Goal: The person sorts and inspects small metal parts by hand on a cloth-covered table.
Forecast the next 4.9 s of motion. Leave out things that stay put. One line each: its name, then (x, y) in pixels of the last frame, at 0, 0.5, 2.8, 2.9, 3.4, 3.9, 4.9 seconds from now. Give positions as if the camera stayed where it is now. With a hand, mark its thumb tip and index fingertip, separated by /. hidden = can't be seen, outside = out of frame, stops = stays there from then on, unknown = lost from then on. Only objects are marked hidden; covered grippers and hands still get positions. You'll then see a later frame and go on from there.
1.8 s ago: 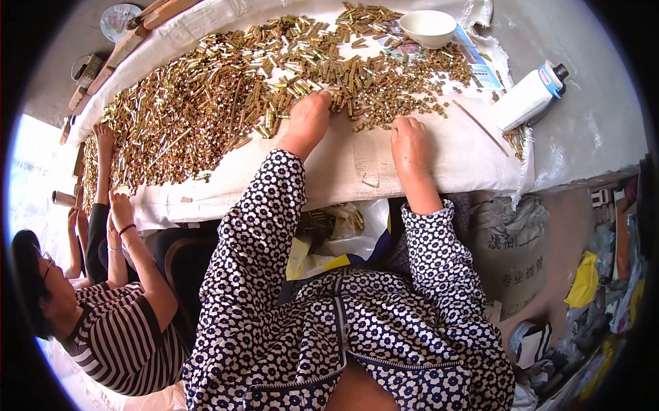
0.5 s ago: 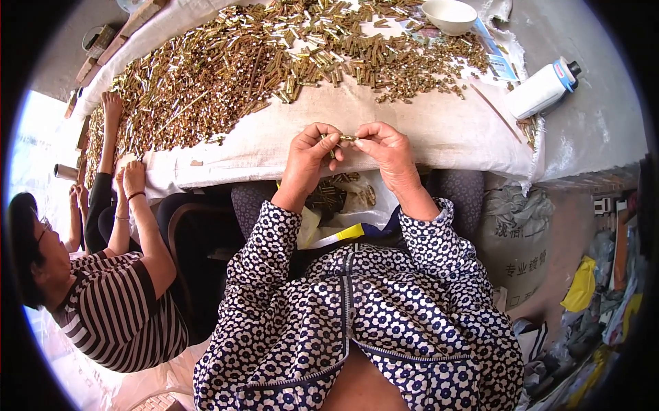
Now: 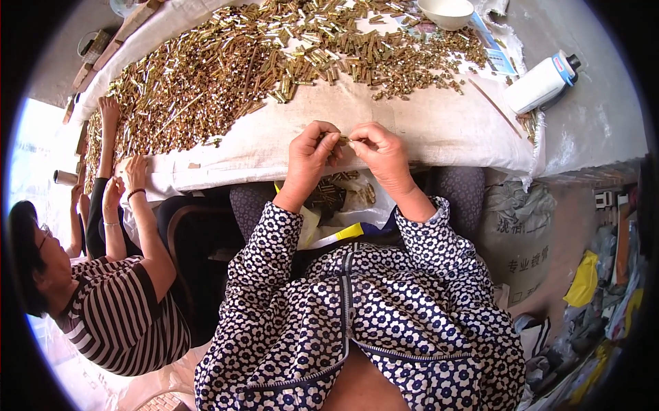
brass metal sleeve: hidden hidden hidden hidden (289, 92) (320, 126) hidden
left hand: (337, 136)/(337, 135) (351, 153)/(352, 146) (345, 147)/(345, 141) (350, 151)/(352, 142) (284, 102)/(289, 95) (315, 122)/(319, 117) (344, 144)/(346, 140)
right hand: (354, 141)/(353, 136) (379, 111)/(374, 98) (362, 141)/(358, 133) (377, 120)/(373, 111) (385, 110)/(382, 103) (355, 131)/(353, 125) (359, 144)/(359, 141)

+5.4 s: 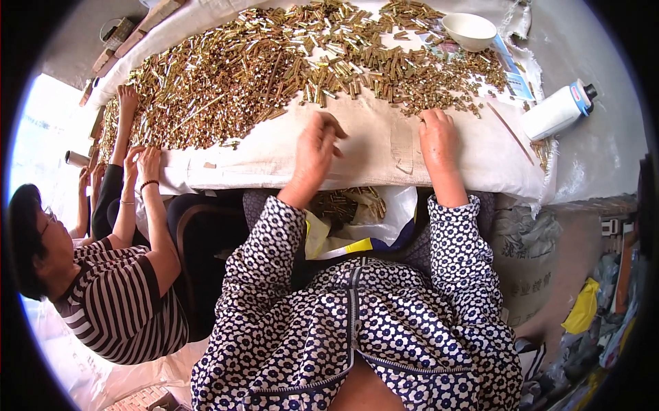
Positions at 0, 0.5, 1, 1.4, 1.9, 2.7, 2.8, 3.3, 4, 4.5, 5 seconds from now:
brass metal sleeve: hidden (316, 103) (352, 141) (358, 152) (360, 150) hidden hidden hidden hidden hidden hidden
brass metal sleeve: hidden hidden (325, 101) (325, 101) (325, 101) (325, 101) (325, 101) (341, 121) (354, 150) (356, 149) hidden
left hand: (332, 126)/(337, 125) (316, 100)/(311, 96) (346, 149)/(345, 144) (353, 157)/(353, 153) (354, 149)/(352, 146) (357, 155)/(352, 148) (346, 135)/(341, 131) (329, 122)/(330, 120) (348, 155)/(347, 150) (346, 147)/(347, 146) (365, 160)/(369, 155)
right hand: (426, 122)/(422, 118) (421, 128)/(419, 121) (374, 151)/(373, 143) (372, 154)/(370, 146) (370, 157)/(370, 151) (407, 114)/(406, 112) (407, 114)/(405, 112) (407, 121)/(408, 117) (368, 152)/(365, 145) (369, 155)/(366, 150) (392, 148)/(389, 141)

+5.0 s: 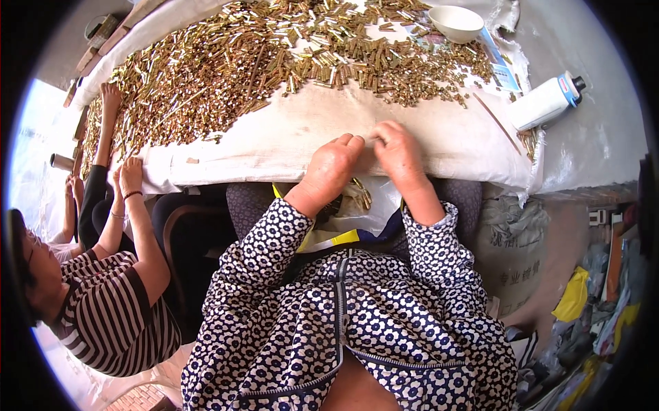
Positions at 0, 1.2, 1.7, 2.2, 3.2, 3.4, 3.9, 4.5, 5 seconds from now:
brass metal sleeve: hidden (315, 111) (323, 128) (332, 136) hidden hidden hidden hidden hidden
brass metal sleeve: hidden hidden hidden hidden hidden hidden hidden (325, 93) (338, 136)
left hand: (354, 153)/(357, 148) (313, 109)/(314, 101) (317, 121)/(319, 120) (323, 129)/(325, 128) (349, 147)/(348, 144) (355, 150)/(356, 148) (353, 173)/(355, 165) (318, 97)/(321, 92) (327, 128)/(331, 127)
right hand: (381, 141)/(378, 134) (421, 116)/(418, 109) (409, 122)/(407, 117) (362, 140)/(359, 136) (360, 153)/(361, 148) (383, 136)/(381, 128) (389, 108)/(387, 101) (386, 115)/(384, 111) (351, 143)/(350, 136)

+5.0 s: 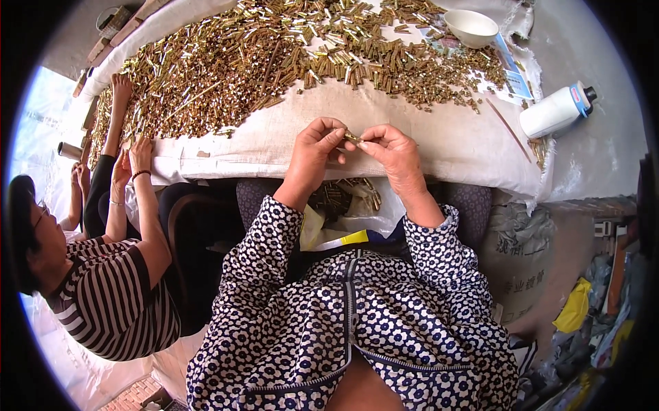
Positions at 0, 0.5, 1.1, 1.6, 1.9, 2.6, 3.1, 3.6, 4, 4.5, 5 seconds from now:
brass metal sleeve: hidden hidden hidden hidden hidden (357, 131) (361, 144) (362, 144) hidden hidden hidden
small metal plug: hidden hidden hidden hidden hidden (387, 138) (371, 143) hidden hidden hidden hidden
left hand: (340, 129)/(344, 128) (340, 134)/(344, 135) (363, 155)/(368, 147) (333, 94)/(337, 93) (344, 82)/(341, 77) (350, 138)/(350, 133) (352, 147)/(354, 144) (349, 142)/(352, 142) (364, 149)/(366, 145) (367, 153)/(367, 154) (354, 86)/(345, 81)
right hand: (364, 145)/(363, 138) (368, 148)/(365, 142) (390, 145)/(385, 137) (421, 116)/(420, 104) (426, 120)/(425, 113) (394, 140)/(391, 134) (375, 147)/(373, 139) (377, 148)/(373, 142) (377, 153)/(374, 147) (416, 115)/(416, 106) (413, 121)/(413, 118)

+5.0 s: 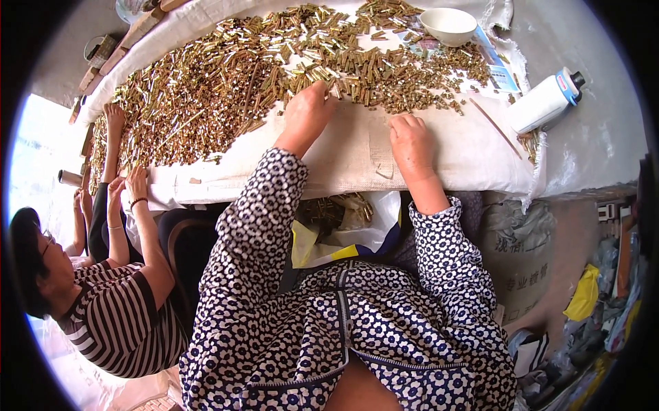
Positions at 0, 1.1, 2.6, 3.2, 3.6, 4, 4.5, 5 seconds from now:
brass metal sleeve: (329, 92) (341, 153) hidden hidden hidden hidden hidden hidden
brass metal sleeve: hidden hidden hidden (334, 121) (339, 117) (330, 137) (338, 153) (341, 155)
left hand: (335, 100)/(326, 96) (333, 148)/(334, 149) (280, 98)/(282, 93) (310, 112)/(316, 103) (336, 121)/(331, 113) (328, 132)/(329, 126) (326, 144)/(329, 145) (335, 149)/(333, 149)
right hand: (397, 128)/(396, 125) (353, 159)/(352, 151) (406, 116)/(404, 107) (404, 121)/(403, 113) (397, 125)/(396, 120) (361, 152)/(359, 146) (351, 160)/(350, 156) (353, 159)/(355, 155)

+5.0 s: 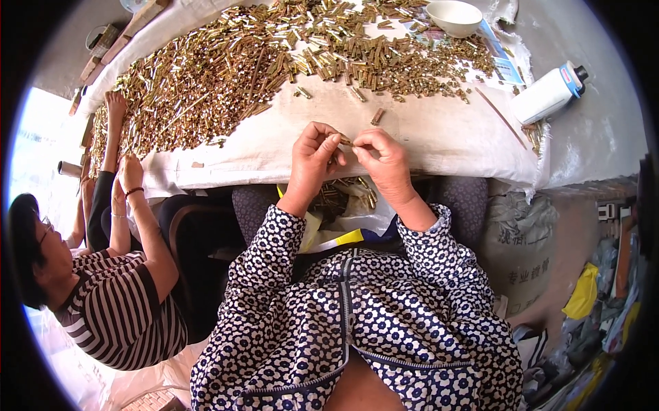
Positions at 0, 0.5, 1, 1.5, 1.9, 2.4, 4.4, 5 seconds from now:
brass metal sleeve: hidden hidden (347, 141) (339, 141) (333, 141) (326, 143) hidden hidden
brass metal sleeve: (378, 116) (378, 116) (378, 116) (378, 116) (378, 116) (378, 116) (378, 116) (341, 130)
left hand: (339, 135)/(336, 135) (357, 153)/(356, 146) (344, 133)/(342, 135) (337, 143)/(337, 138) (332, 137)/(330, 136) (325, 137)/(324, 138) (361, 119)/(357, 118) (342, 123)/(343, 117)
right hand: (357, 146)/(359, 142) (396, 114)/(395, 102) (401, 112)/(401, 106) (403, 119)/(403, 113) (403, 115)/(403, 111) (405, 114)/(404, 110) (405, 121)/(404, 118) (376, 137)/(372, 133)

